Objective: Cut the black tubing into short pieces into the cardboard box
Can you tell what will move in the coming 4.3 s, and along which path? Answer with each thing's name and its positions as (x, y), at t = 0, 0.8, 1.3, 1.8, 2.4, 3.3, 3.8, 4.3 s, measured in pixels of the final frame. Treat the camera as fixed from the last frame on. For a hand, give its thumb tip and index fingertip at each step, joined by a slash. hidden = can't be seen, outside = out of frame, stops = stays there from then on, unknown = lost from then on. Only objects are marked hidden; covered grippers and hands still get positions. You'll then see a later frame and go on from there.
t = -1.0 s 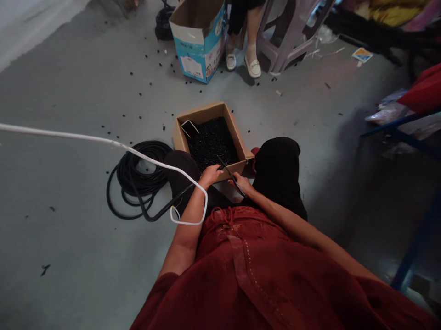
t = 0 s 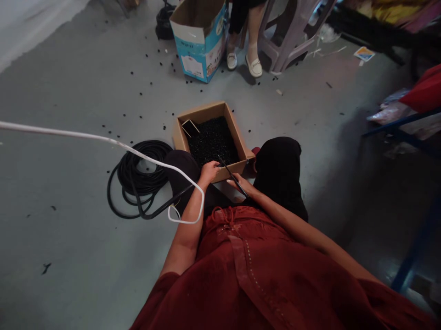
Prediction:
black scissors: (232, 176) (233, 176) (233, 179) (237, 168) (242, 164) (234, 173) stops
long black tubing: (220, 165) (221, 166) (219, 167) (225, 171) (226, 173) (221, 162) (223, 167) (221, 167)
left hand: (219, 169)/(220, 164) (221, 170)/(222, 165) (220, 170)/(220, 167) (224, 175)/(223, 163) (224, 177)/(223, 176) (219, 165)/(220, 165) (221, 168)/(222, 167) (219, 170)/(220, 167)
right hand: (227, 181)/(229, 176) (228, 180)/(230, 179) (228, 181)/(230, 181) (229, 173)/(233, 173) (232, 170)/(236, 166) (229, 178)/(230, 174) (228, 178)/(230, 176) (229, 178)/(233, 181)

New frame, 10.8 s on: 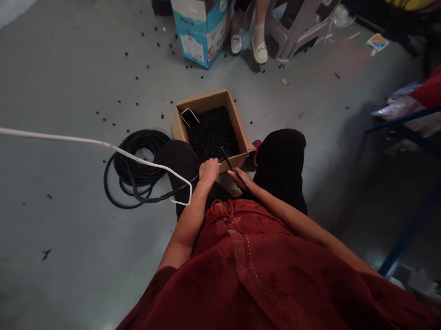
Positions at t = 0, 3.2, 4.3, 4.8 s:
left hand: (220, 163)/(217, 165) (220, 161)/(221, 157) stops

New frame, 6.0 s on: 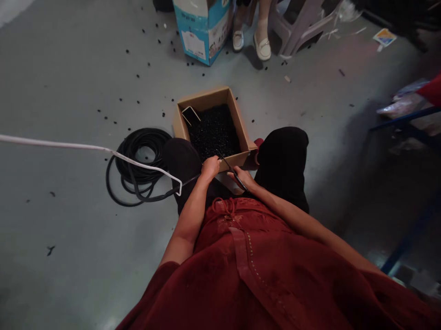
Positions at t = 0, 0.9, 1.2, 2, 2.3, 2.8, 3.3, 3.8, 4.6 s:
black scissors: (232, 170) (232, 161) (237, 151) (231, 94) (229, 86) (231, 86) (225, 107) (218, 107) (219, 110)
long black tubing: (220, 159) (221, 147) (205, 116) (217, 108) (217, 103) (216, 101) (204, 97) (205, 98) (208, 102)
left hand: (220, 161)/(219, 162) (220, 148)/(218, 151) (206, 118)/(205, 121) (216, 112)/(218, 93) (217, 108)/(219, 99) (216, 102)/(220, 100) (200, 100)/(205, 100) (204, 98)/(208, 101) (206, 102)/(210, 104)
right hand: (228, 173)/(231, 174) (229, 165)/(233, 170) (231, 148)/(233, 156) (220, 103)/(226, 101) (219, 98)/(224, 93) (222, 91)/(225, 92) (217, 111)/(219, 112) (213, 112)/(215, 114) (214, 112)/(217, 118)

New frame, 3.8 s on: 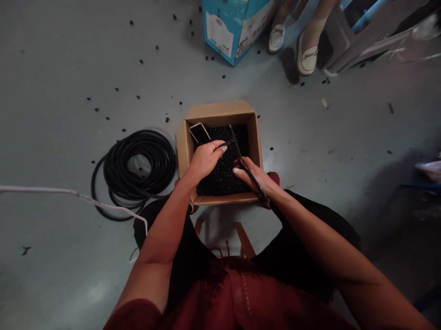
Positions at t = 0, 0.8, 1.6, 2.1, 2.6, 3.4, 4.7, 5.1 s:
long black tubing: (226, 144) (228, 147) (226, 157) (224, 145) (225, 146) (227, 152) (227, 161) (226, 148)
left hand: (224, 147)/(228, 145) (225, 150)/(230, 148) (224, 159)/(225, 160) (223, 150)/(226, 147) (225, 151)/(229, 148) (226, 155)/(230, 154) (226, 164)/(228, 168) (225, 156)/(228, 144)

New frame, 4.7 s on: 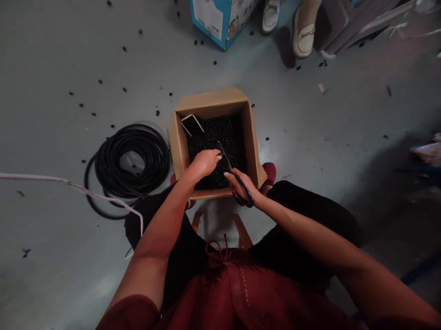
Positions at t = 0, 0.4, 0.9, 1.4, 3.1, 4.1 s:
black scissors: hidden (238, 158) (234, 162) (233, 163) (233, 169) (235, 162)
long black tubing: (220, 154) (218, 140) (217, 142) (217, 144) (215, 151) (221, 143)
left hand: (219, 157)/(221, 161) (216, 148)/(220, 136) (216, 147)/(220, 146) (215, 150)/(220, 148) (213, 154)/(210, 160) (218, 148)/(221, 151)

